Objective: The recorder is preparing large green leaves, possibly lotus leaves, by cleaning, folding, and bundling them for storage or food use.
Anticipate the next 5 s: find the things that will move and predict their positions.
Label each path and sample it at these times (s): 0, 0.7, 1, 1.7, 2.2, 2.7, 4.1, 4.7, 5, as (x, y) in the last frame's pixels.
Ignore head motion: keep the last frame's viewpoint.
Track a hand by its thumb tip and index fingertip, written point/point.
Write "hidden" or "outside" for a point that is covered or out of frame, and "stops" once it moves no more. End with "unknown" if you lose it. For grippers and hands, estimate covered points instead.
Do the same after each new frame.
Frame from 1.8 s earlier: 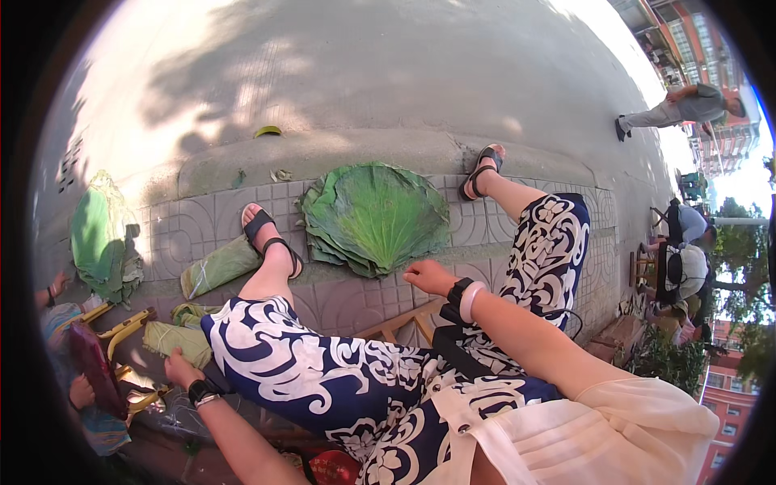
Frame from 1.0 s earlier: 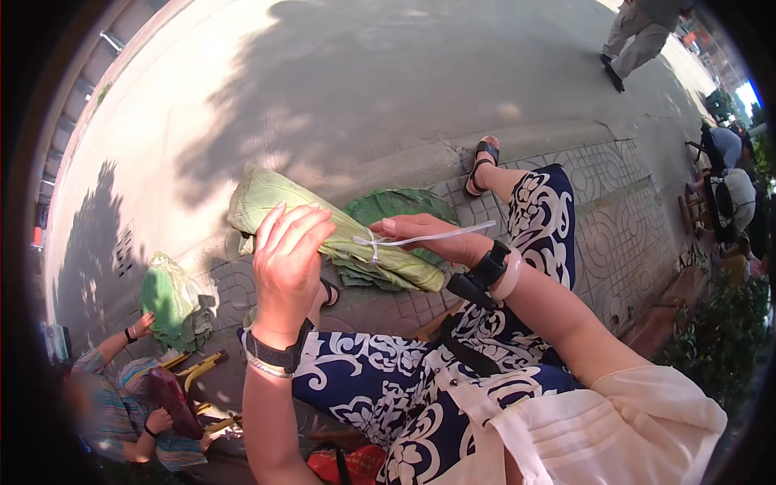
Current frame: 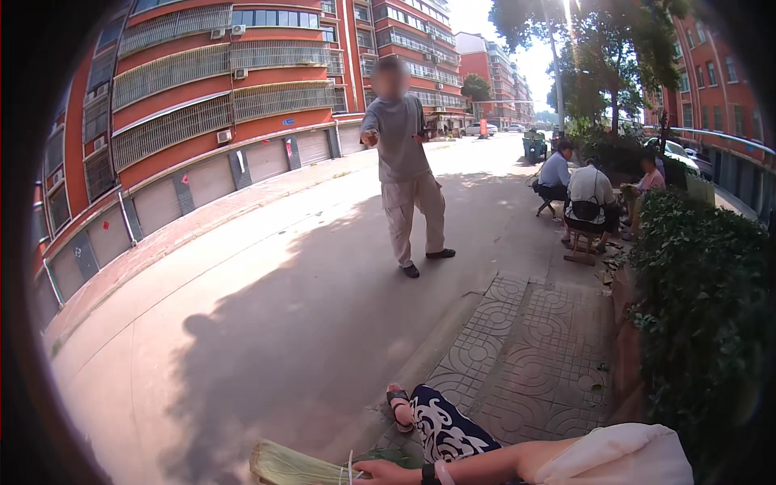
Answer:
bundle of green lotus leaves: (309, 469) (304, 477) outside outside outside outside outside outside outside
white plastic tie string: (350, 468) (333, 482) outside outside outside outside outside outside outside
left hand: outside (307, 484)/(323, 478) outside outside outside outside outside outside outside
right hand: outside/(353, 480) outside/(355, 482) outside outside (347, 454)/(347, 459) outside outside outside outside

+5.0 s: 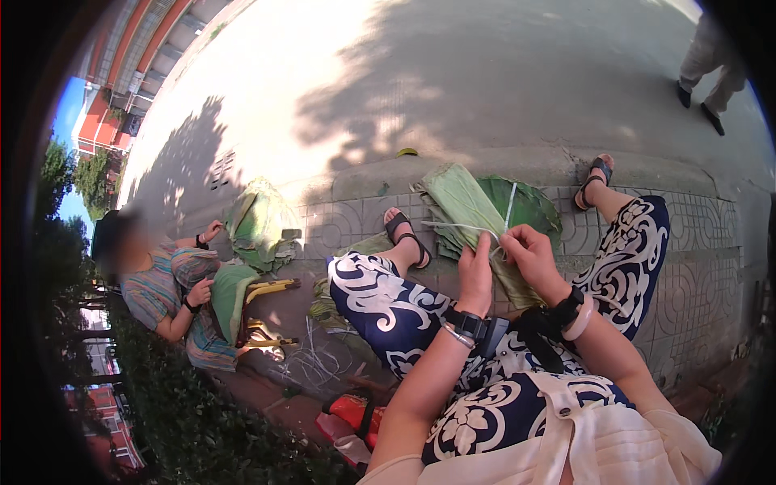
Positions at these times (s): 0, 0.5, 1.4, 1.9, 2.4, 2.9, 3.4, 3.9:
bundle of green lotus leaves: (477, 224) (476, 209) (475, 209) (484, 203) (499, 226) (489, 229) (523, 199) (431, 188)
white plastic tie string: (497, 239) (494, 232) (484, 232) (487, 230) (504, 231) (469, 225) (223, 283) (361, 251)
left hand: (481, 236)/(486, 232) (495, 254)/(484, 230) (480, 241)/(478, 237) (485, 241)/(484, 237) (491, 247)/(491, 241) (450, 229)/(465, 223) (205, 278)/(215, 265) (394, 221)/(407, 208)
right hand: (503, 238)/(504, 243) (501, 234)/(502, 239) (492, 241)/(493, 231) (489, 233)/(494, 232) (524, 183)/(518, 187) (489, 265)/(493, 236) (548, 223)/(539, 200) (486, 259)/(476, 216)

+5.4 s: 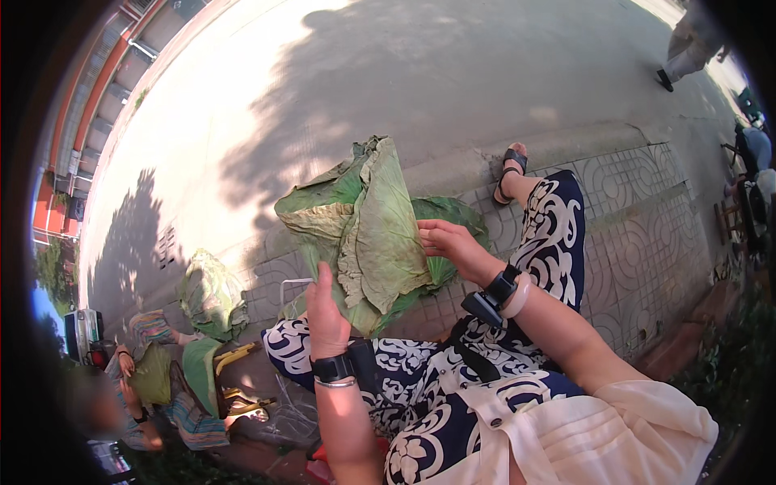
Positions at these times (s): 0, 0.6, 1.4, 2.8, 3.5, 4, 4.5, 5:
bundle of green lotus leaves: (370, 236) (397, 252) (414, 254) (448, 226) hidden hidden hidden hidden
left hand: (320, 265)/(337, 254) (342, 263)/(345, 286) (339, 267)/(348, 277) (350, 239)/(342, 217) (365, 217)/(358, 211) (359, 228)/(357, 225) (354, 231)/(350, 228) (350, 234)/(344, 233)
right hand: (426, 232)/(416, 228) (394, 206)/(392, 187) (467, 137)/(465, 143) (439, 240)/(436, 219) (437, 229)/(436, 215) (407, 236)/(407, 223) (405, 238)/(405, 225) (402, 237)/(407, 229)

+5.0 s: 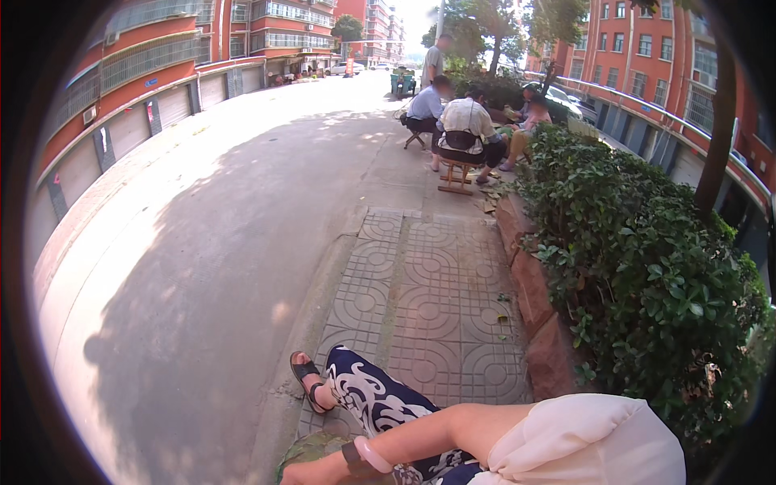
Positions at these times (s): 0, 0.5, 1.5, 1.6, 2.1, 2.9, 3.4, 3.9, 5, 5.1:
bundle of green lotus leaves: hidden hidden hidden hidden (319, 482) outside outside outside outside outside
right hand: outside outside outside outside (306, 482)/(301, 479) (304, 481)/(301, 479) (305, 483)/(304, 482) outside outside/(332, 483) outside/(336, 484)

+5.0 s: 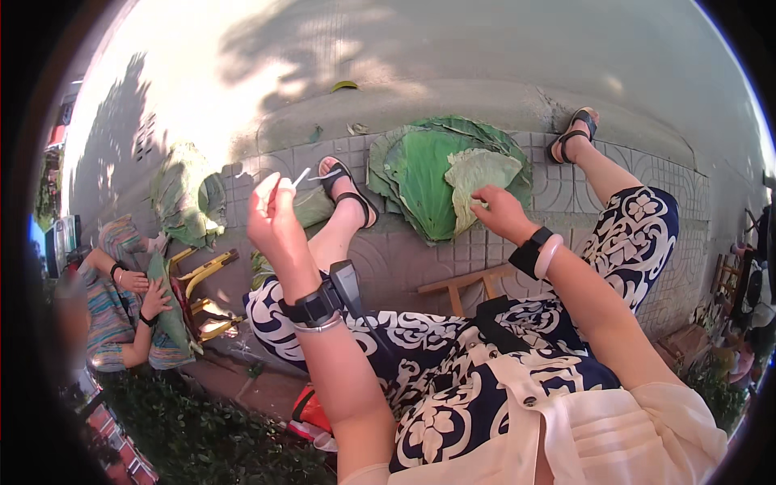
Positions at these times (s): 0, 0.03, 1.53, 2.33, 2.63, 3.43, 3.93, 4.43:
white plastic tie string: (302, 178) (279, 186) (239, 382) hidden hidden hidden hidden hidden
dried brownish lotus leaf: (480, 179) (480, 179) (480, 179) (480, 179) (480, 179) (497, 181) (485, 179) (462, 163)
left hand: (286, 187)/(282, 181) (259, 197)/(254, 190) (253, 373)/(253, 373) (174, 258)/(185, 225) (442, 187)/(438, 186) (482, 228)/(483, 213) (477, 195)/(471, 198) (447, 180)/(448, 181)
right hand: (471, 206)/(472, 196) (470, 210)/(472, 201) (479, 237)/(483, 232) (485, 231)/(486, 230) (484, 219)/(488, 221) (484, 195)/(484, 202) (510, 201)/(492, 217) (469, 199)/(480, 177)

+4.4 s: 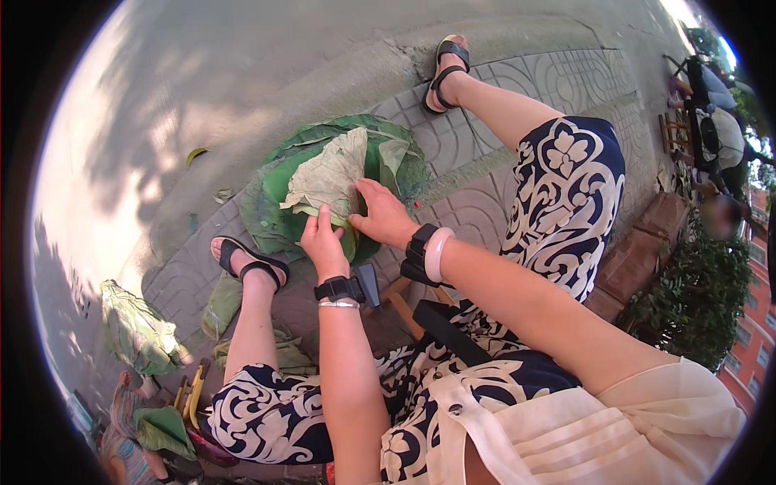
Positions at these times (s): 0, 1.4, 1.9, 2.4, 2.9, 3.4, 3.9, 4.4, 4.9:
bundle of green lotus leaves: (303, 194) (282, 216) (284, 222) (331, 239) (331, 239) (331, 239) (331, 239) hidden hidden
dried brownish lotus leaf: (332, 177) (375, 153) (371, 106) (350, 86) (309, 95) (310, 182) (343, 312) (347, 365) (365, 359)
left hand: (324, 206)/(328, 203) (221, 261)/(228, 245) (342, 193)/(345, 195) (373, 188)/(362, 169) (312, 161)/(311, 154) (224, 204)/(240, 181) (190, 371)/(126, 306) (279, 391)/(195, 369) (402, 405)/(296, 343)
right hand: (358, 211)/(360, 181) (435, 136)/(423, 140) (464, 106)/(443, 98) (466, 85)/(446, 75) (485, 70)/(465, 68) (506, 143)/(530, 73) (435, 190)/(393, 166) (465, 327)/(386, 268) (507, 312)/(461, 252)

